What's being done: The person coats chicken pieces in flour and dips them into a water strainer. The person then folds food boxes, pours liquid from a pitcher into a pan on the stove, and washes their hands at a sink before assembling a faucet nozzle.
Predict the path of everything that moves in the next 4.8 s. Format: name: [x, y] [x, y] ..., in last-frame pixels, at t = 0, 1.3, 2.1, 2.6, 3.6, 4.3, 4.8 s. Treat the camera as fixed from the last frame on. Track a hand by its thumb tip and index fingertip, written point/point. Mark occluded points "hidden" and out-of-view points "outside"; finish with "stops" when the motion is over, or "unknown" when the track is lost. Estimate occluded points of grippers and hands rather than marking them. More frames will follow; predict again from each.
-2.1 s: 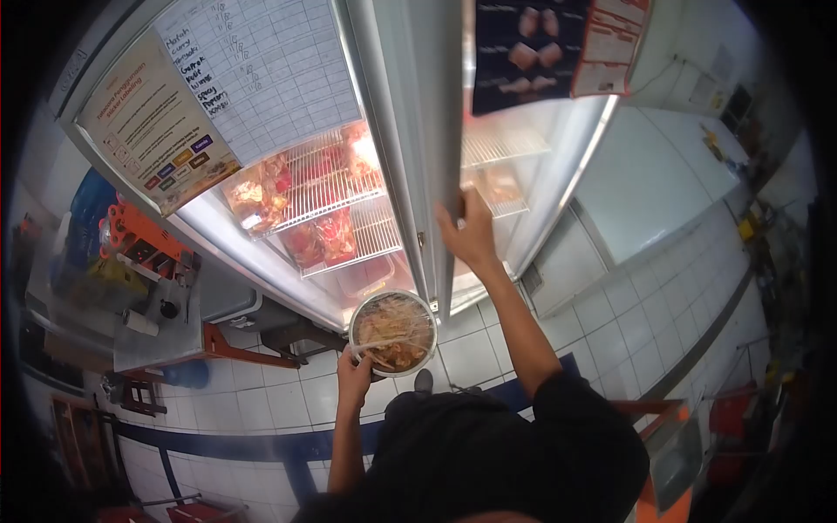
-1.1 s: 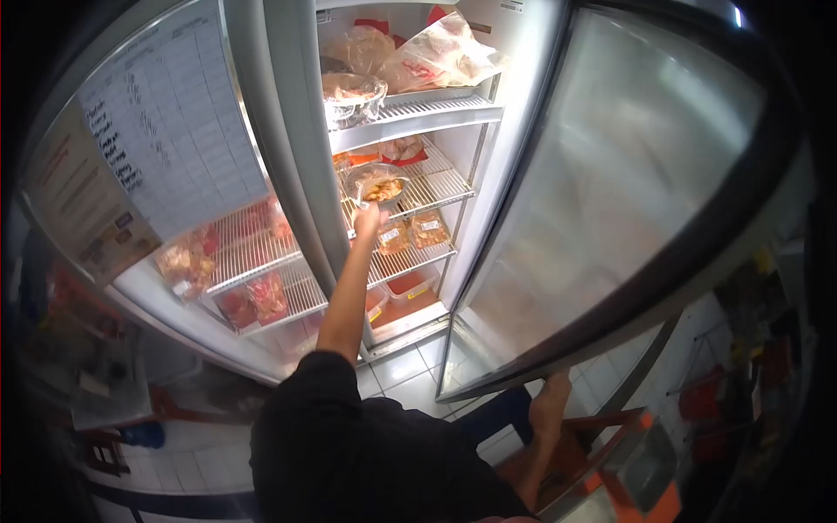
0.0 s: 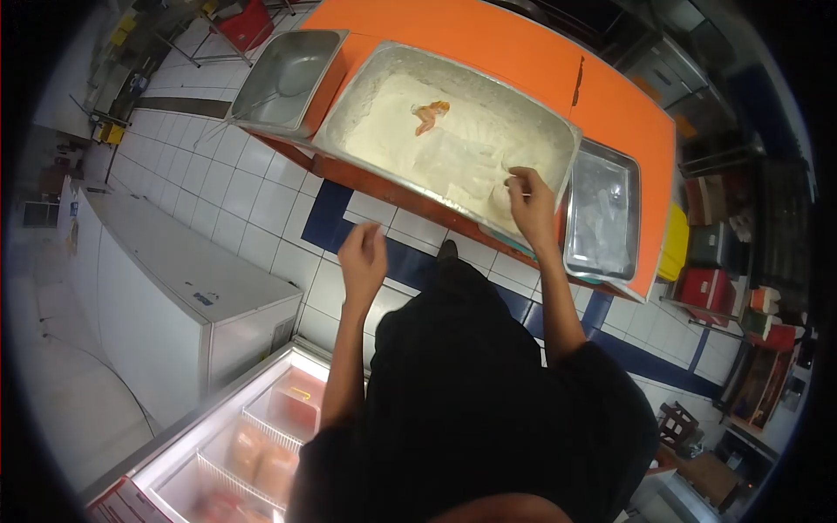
chicken wing piece: [430, 116] [430, 116] [430, 116] [430, 116] [423, 107] [423, 108] [414, 110]
left hand: [379, 232]/[377, 225] [445, 162]/[453, 160] [372, 118]/[383, 110] [349, 121]/[355, 109] stops
right hand: [512, 180]/[511, 171] [484, 141]/[468, 141] [471, 179]/[492, 187] [422, 92]/[427, 97] [418, 104]/[436, 96] [412, 111]/[427, 95] [369, 120]/[383, 88]

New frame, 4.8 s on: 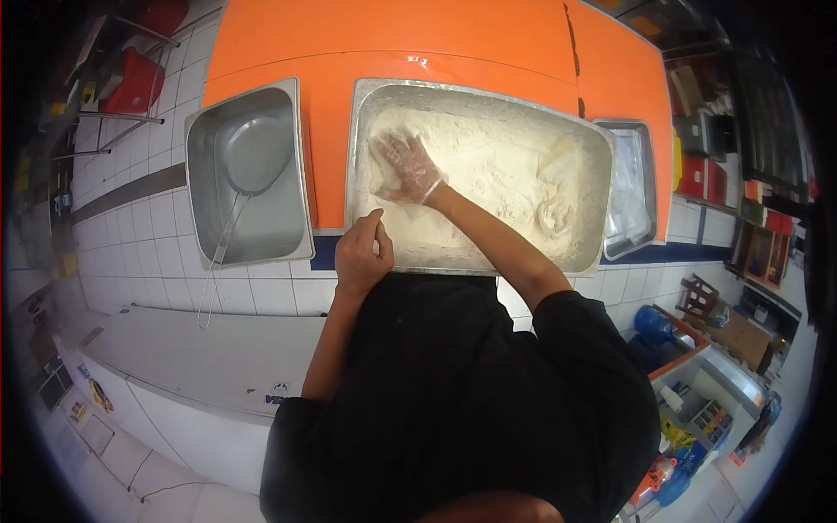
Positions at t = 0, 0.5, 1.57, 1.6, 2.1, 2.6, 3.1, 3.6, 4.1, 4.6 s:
chicken wing piece: [429, 155] [420, 164] hidden hidden hidden [460, 151] [397, 151] [398, 175] [404, 175] [396, 162]
right hand: [381, 187]/[381, 142] [435, 146]/[445, 117] [396, 176]/[404, 139] [391, 186]/[396, 144] [402, 154]/[403, 124] [450, 159]/[476, 128] [394, 161]/[400, 135] [396, 223]/[384, 180] [397, 178]/[399, 163] [396, 181]/[391, 152]

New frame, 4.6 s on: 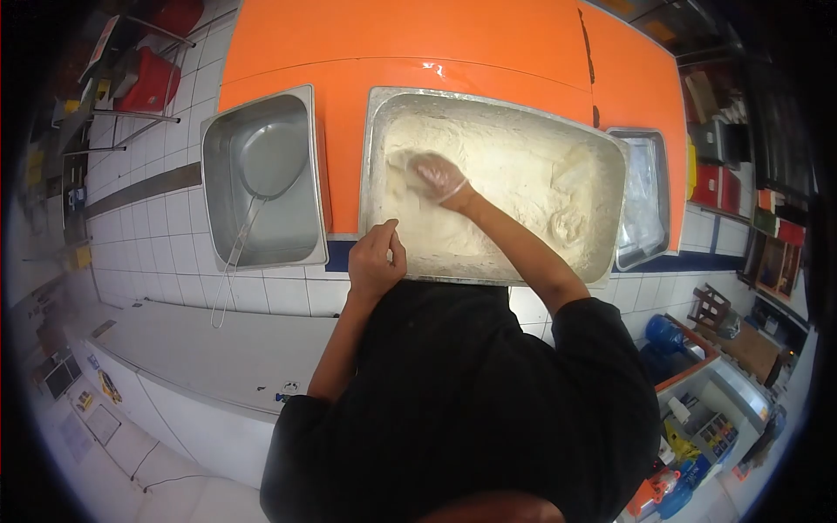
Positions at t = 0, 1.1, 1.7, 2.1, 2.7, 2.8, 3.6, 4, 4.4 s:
chicken wing piece: [411, 170] [436, 172] hidden hidden [411, 154] [412, 153] [419, 149] [417, 155] [416, 162]
left hand: [394, 236]/[396, 221] [472, 225]/[469, 218] [492, 252]/[494, 249] [439, 248]/[434, 237] [408, 247]/[405, 240] [408, 248]/[404, 241] stops
right hand: [410, 188]/[405, 159] [495, 174]/[464, 168] [498, 162]/[451, 174] [392, 174]/[401, 131] [406, 165]/[420, 139] [403, 160]/[419, 130] [411, 163]/[431, 142] [404, 211]/[399, 193] [411, 201]/[409, 158]

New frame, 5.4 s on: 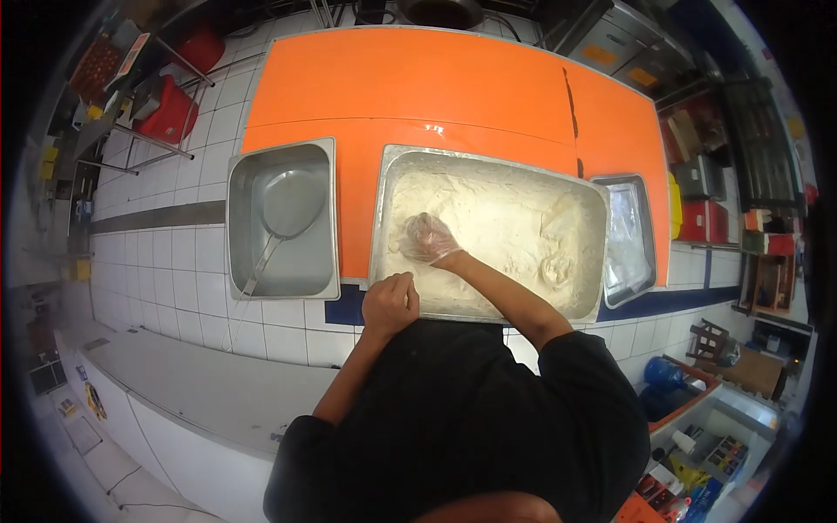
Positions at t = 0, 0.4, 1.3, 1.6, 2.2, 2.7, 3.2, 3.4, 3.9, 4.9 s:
chicken wing piece: [416, 235] [415, 206] [422, 213] [425, 216] [429, 219] [429, 219] [422, 231] [413, 233] [419, 229] [404, 231]
long-handled wire strainer: [290, 203] [290, 203] [290, 203] [290, 203] [290, 203] [290, 203] [290, 203] [290, 203] [290, 203] [260, 205]
left hand: [410, 283]/[410, 281] [409, 283]/[409, 279] [409, 283]/[408, 279] [410, 285]/[409, 278] [491, 273]/[488, 262] [503, 299]/[500, 294] [403, 300]/[401, 298] [320, 322]/[323, 324] [232, 311]/[218, 306] [230, 327]/[223, 322]
right hand: [408, 243]/[415, 228] [412, 218]/[418, 188] [413, 238]/[418, 209] [421, 220]/[425, 213] [514, 221]/[483, 217] [502, 220]/[462, 221] [413, 247]/[412, 215] [403, 243]/[401, 223] [426, 208]/[439, 209] [398, 232]/[411, 224]

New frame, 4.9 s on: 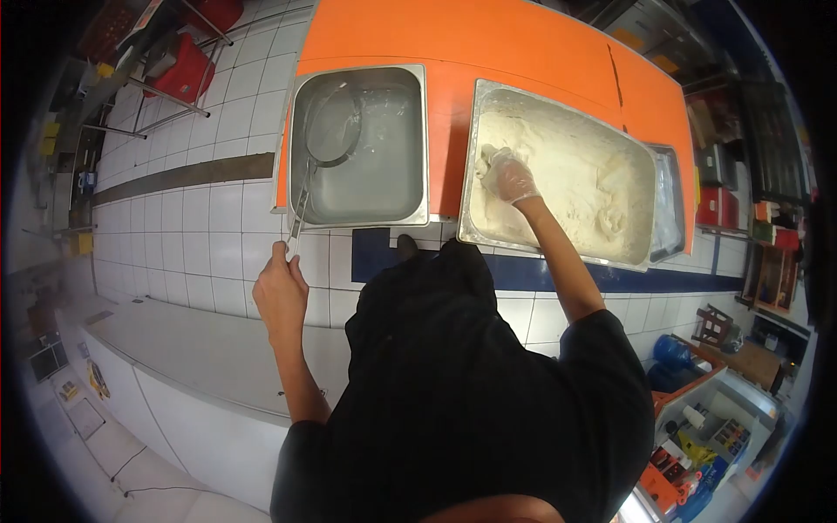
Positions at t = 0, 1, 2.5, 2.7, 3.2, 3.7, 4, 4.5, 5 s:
chicken wing piece: [493, 162] [517, 167] [505, 162] [512, 156] [506, 158] [498, 161] [488, 167] [488, 175] [521, 148]
long-handled wire strainer: [333, 124] [346, 128] [360, 132] stops
left hand: [292, 258]/[283, 252] [309, 273]/[298, 258] [318, 280]/[310, 266] stops
right hand: [480, 166]/[491, 161] [515, 150]/[513, 162] [503, 156]/[510, 157] [517, 160]/[525, 161] [499, 157]/[510, 154] [489, 166]/[493, 159] [483, 171]/[486, 165] [487, 171]/[485, 171] [511, 143]/[519, 154]

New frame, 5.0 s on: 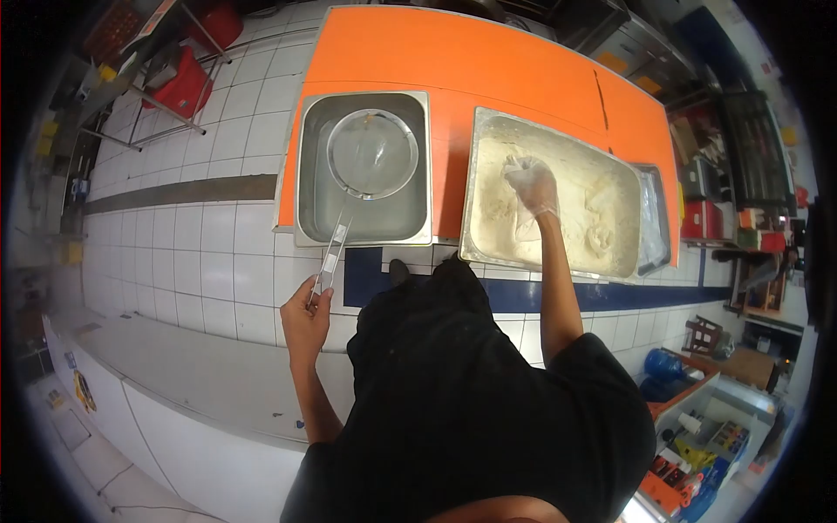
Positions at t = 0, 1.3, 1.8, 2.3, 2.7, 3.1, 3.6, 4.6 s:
chicken wing piece: [519, 171] [377, 146] [384, 143] [380, 139] [380, 144] [391, 151] [410, 147] [414, 125]
long-handled wire strainer: [371, 153] [377, 156] [378, 156] [378, 152] [384, 156] [392, 163] [414, 156] [419, 138]
deep steel water pan: [364, 169] [364, 169] [364, 169] [364, 169] [364, 169] [371, 167] [390, 165] [410, 162]
left hand: [328, 291]/[318, 277] [328, 267]/[321, 263] [333, 287]/[327, 277] [343, 289]/[338, 280] [346, 292]/[342, 281] [359, 297]/[355, 288] [377, 290]/[372, 281] [337, 271]/[335, 260]
right hand: [508, 167]/[515, 178] [529, 175]/[531, 170] [512, 174]/[512, 167] [526, 180]/[525, 177] [420, 102]/[430, 95] [432, 108]/[441, 95] [447, 100]/[447, 92] [568, 173]/[560, 176]

